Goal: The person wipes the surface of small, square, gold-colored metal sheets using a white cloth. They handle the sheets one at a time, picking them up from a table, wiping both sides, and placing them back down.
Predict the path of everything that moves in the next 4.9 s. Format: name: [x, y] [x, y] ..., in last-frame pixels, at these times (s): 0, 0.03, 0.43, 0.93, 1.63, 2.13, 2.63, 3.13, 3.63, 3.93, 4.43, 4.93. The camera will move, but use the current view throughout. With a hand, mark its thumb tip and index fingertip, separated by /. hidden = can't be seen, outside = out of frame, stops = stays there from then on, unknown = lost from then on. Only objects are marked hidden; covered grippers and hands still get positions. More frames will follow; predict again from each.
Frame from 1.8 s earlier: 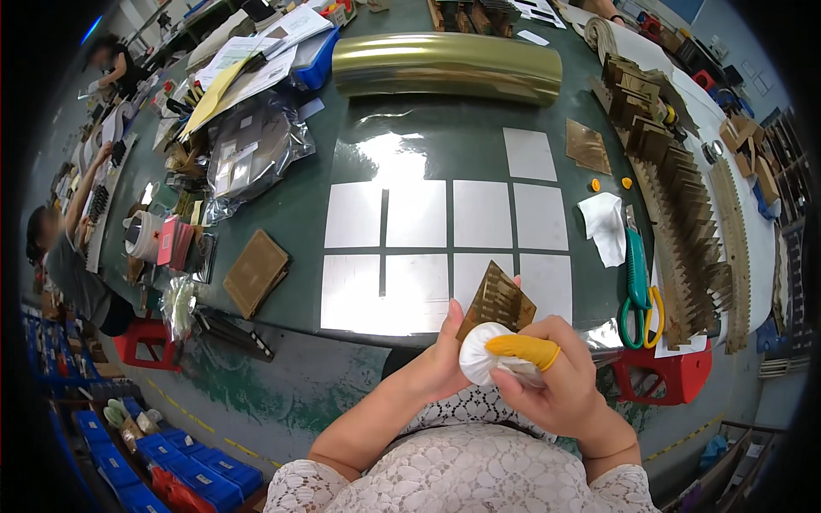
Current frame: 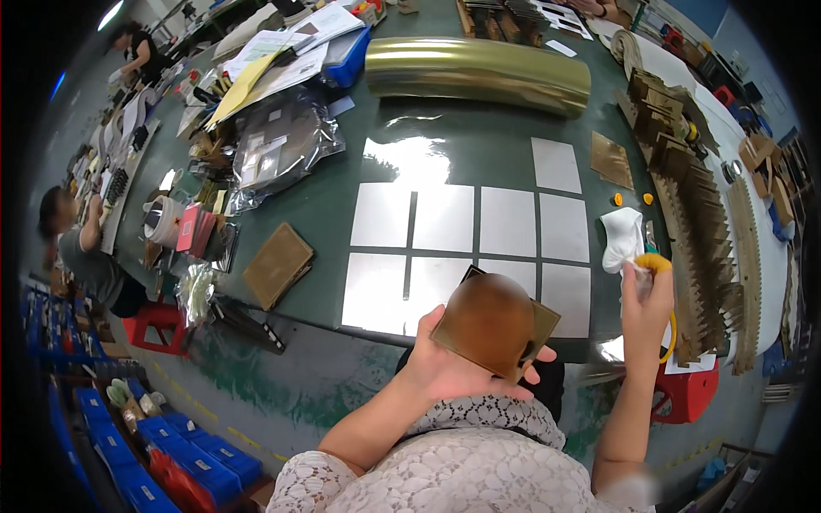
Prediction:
square gold metal sheet: [495, 324] [494, 324] [491, 318] [487, 312] [494, 329] [437, 278] [500, 162] stops
wadded white wiping cloth: [623, 259] [623, 260] [628, 280] [631, 287] stops
left hand: [432, 294]/[535, 310] [429, 293]/[533, 308] [426, 291]/[527, 300] [424, 286]/[523, 292] [420, 300]/[528, 306] [374, 303]/[461, 224] [482, 201]/[505, 124] [488, 190]/[514, 124] [488, 191]/[514, 126] [490, 191]/[514, 125] [488, 194]/[513, 128] [478, 195]/[513, 132]
right hand: [628, 266]/[638, 266] [631, 270]/[640, 270] [632, 301]/[645, 294] [632, 305]/[646, 292] [607, 304]/[613, 293] [607, 299]/[614, 286] [600, 324]/[610, 308] [602, 334]/[606, 317] [603, 334]/[608, 319] [603, 334]/[608, 318] [601, 335]/[607, 318] [637, 314]/[646, 295]

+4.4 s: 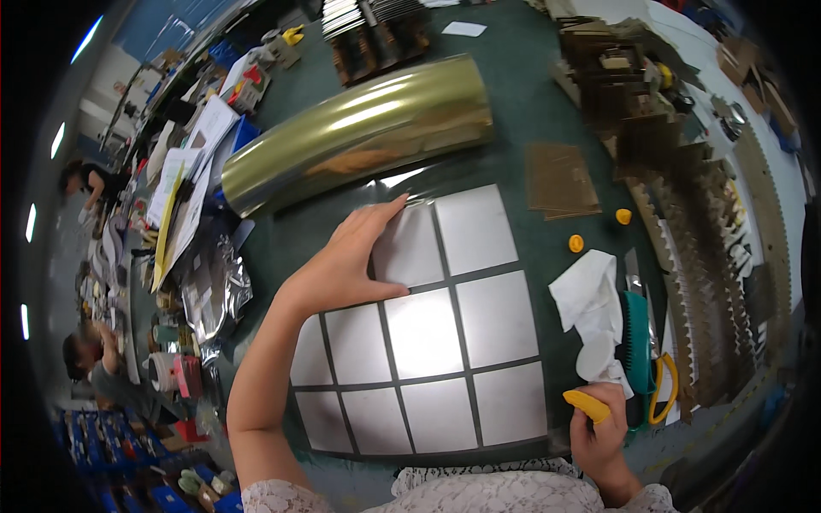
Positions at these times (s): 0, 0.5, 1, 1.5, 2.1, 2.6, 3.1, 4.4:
square gold metal sheet: [558, 177] [558, 177] [558, 177] [537, 158] [524, 291] [443, 412] [444, 419] [450, 402]
left hand: [402, 294]/[406, 197] [368, 334]/[368, 257] [363, 449]/[359, 419] [376, 443]/[375, 414] [440, 410]/[427, 385] [421, 431]/[446, 408] [432, 432]/[453, 406] [430, 426]/[453, 405]
right hand: [576, 409]/[577, 398] [607, 402]/[614, 388] [555, 244]/[557, 201] [546, 202]/[545, 180] [575, 244]/[560, 182] [517, 418]/[541, 375] [505, 401]/[513, 390] [464, 452]/[449, 457]

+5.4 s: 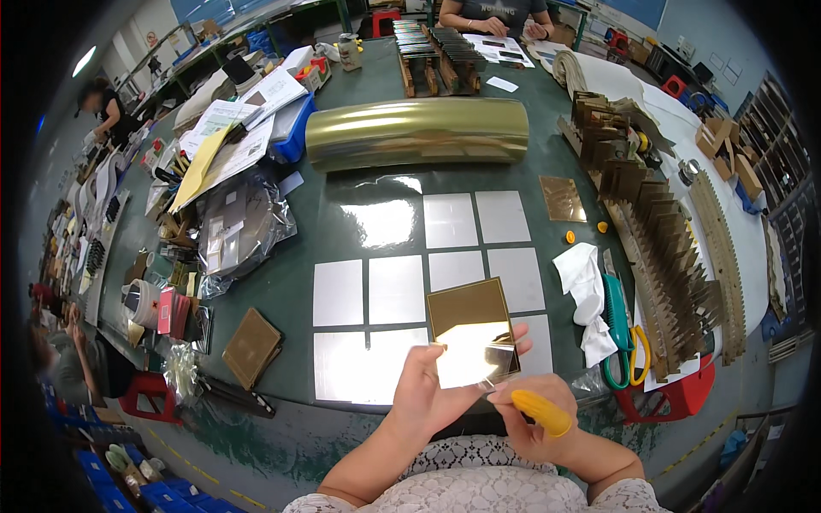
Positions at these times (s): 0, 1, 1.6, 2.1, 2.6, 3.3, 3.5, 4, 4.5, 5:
square gold metal sheet: [472, 332] [432, 316] [472, 335] [486, 342] [492, 352] [482, 345] [484, 347] [486, 349] [491, 355] [473, 336]
wadded white wiping cloth: [594, 333] [594, 333] [593, 326] [596, 323] [535, 315] [581, 315] [579, 316] [559, 320] [577, 280] [586, 306]
clear protective film: [495, 367] [586, 418] hidden hidden hidden hidden hidden hidden hidden hidden
left hand: [443, 340]/[495, 308] [378, 311]/[443, 291] [419, 319]/[493, 314] [437, 324]/[507, 323] [452, 332]/[510, 327] [431, 323]/[506, 324] [432, 324]/[504, 323] [442, 326]/[511, 327] [445, 333]/[515, 337] [428, 321]/[497, 315]
right hand: [502, 401]/[496, 400] [606, 409]/[616, 378] [591, 333]/[607, 321] [591, 337]/[608, 311] [534, 339]/[544, 316] [576, 335]/[589, 316] [577, 336]/[590, 316] [556, 342]/[571, 321] [571, 295]/[592, 299] [587, 313]/[599, 305]

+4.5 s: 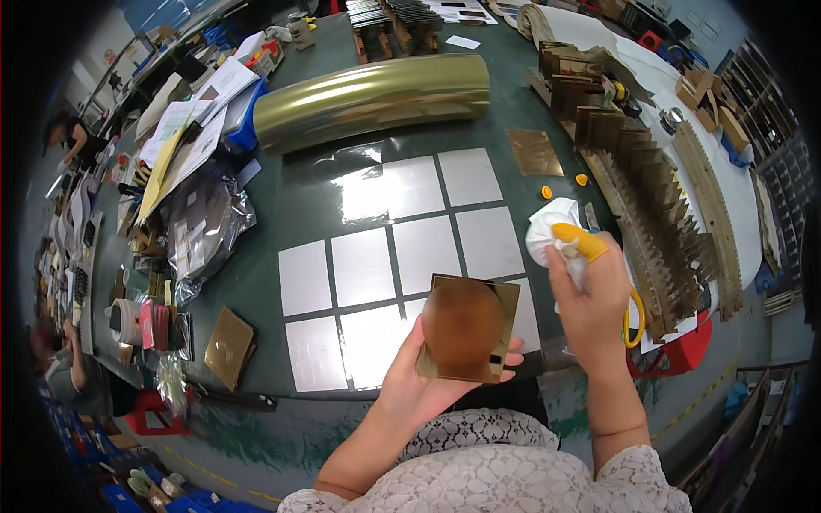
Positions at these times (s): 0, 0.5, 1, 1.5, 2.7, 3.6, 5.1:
square gold metal sheet: [467, 328] [446, 310] [445, 311] [451, 317] [446, 316] [444, 312] [406, 363]
wadded white wiping cloth: [553, 240] [568, 267] [569, 281] [513, 306] [542, 297] [573, 287] [573, 287]
left hand: [415, 310]/[492, 306] [395, 299]/[469, 285] [393, 297]/[466, 279] [396, 304]/[459, 286] [392, 299]/[460, 281] [387, 301]/[463, 282] [404, 461]/[383, 284]
right hand: [549, 256]/[574, 260] [570, 275]/[582, 264] [575, 284]/[585, 269] [519, 328]/[527, 306] [547, 315]/[556, 305] [533, 336]/[569, 260] [485, 349]/[490, 302]

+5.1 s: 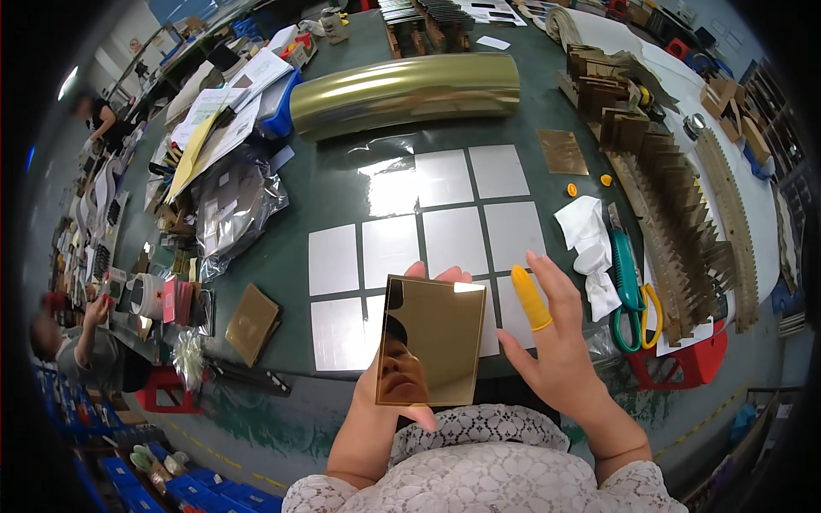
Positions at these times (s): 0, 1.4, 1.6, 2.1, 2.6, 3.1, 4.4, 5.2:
square gold metal sheet: [431, 341] [385, 184] stops
square gold metal sheet: [562, 151] [562, 151] [562, 151] [562, 151] [562, 151] [562, 151] [553, 255] [501, 309]
left hand: [421, 436]/[413, 265] [387, 225]/[387, 147] [389, 224]/[389, 146] [391, 226]/[389, 150] [390, 223]/[387, 151] [391, 215]/[393, 169] [527, 242]/[514, 231] [490, 340]/[497, 321]
right hand: [507, 336]/[515, 289] [597, 315]/[604, 291] [597, 315]/[603, 291] [598, 315]/[604, 290] [596, 316]/[601, 293] [584, 313]/[593, 298] [592, 310]/[623, 270] [542, 291]/[561, 255]

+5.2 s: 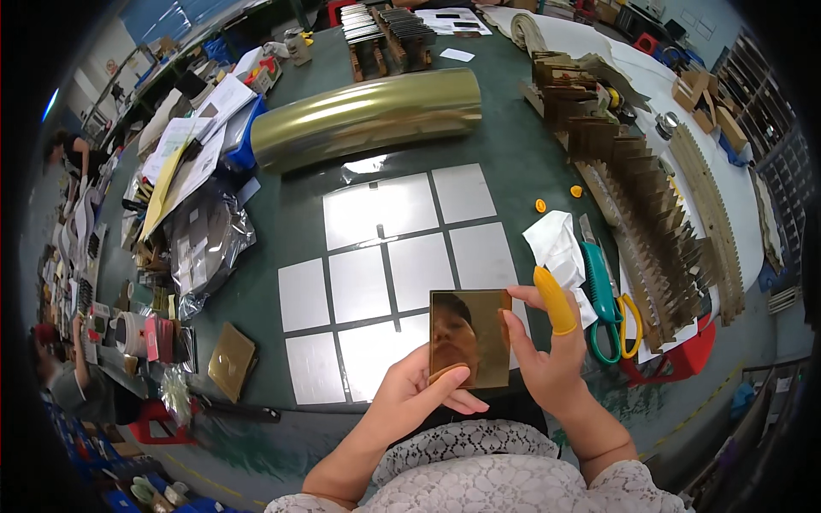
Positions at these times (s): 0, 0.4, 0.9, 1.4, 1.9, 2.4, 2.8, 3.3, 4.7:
square gold metal sheet: [470, 339] [471, 336] [465, 320] [462, 318] [471, 319] [431, 306] [410, 294] [429, 314] [468, 331]
wadded white wiping cloth: [581, 308] [581, 308] [581, 308] [581, 308] [581, 308] [581, 308] [581, 308] [581, 308] [460, 366]
clear protective film: hidden hidden [447, 358] [450, 389] [481, 378] [449, 374] [569, 390] hidden hidden
left hand: [461, 370]/[469, 348] [464, 365]/[468, 351] [452, 350]/[459, 338] [450, 346]/[457, 334] [458, 346]/[464, 303] [380, 308]/[457, 287] [346, 293]/[432, 271] [365, 299]/[451, 285] [420, 329]/[473, 320]
right hand: [510, 317]/[527, 282] [512, 306]/[525, 278] [482, 381]/[484, 352] [495, 413]/[497, 373] [525, 379]/[536, 350] [507, 390]/[510, 356] [608, 371]/[613, 344] [588, 337]/[601, 314] [483, 391]/[476, 374]

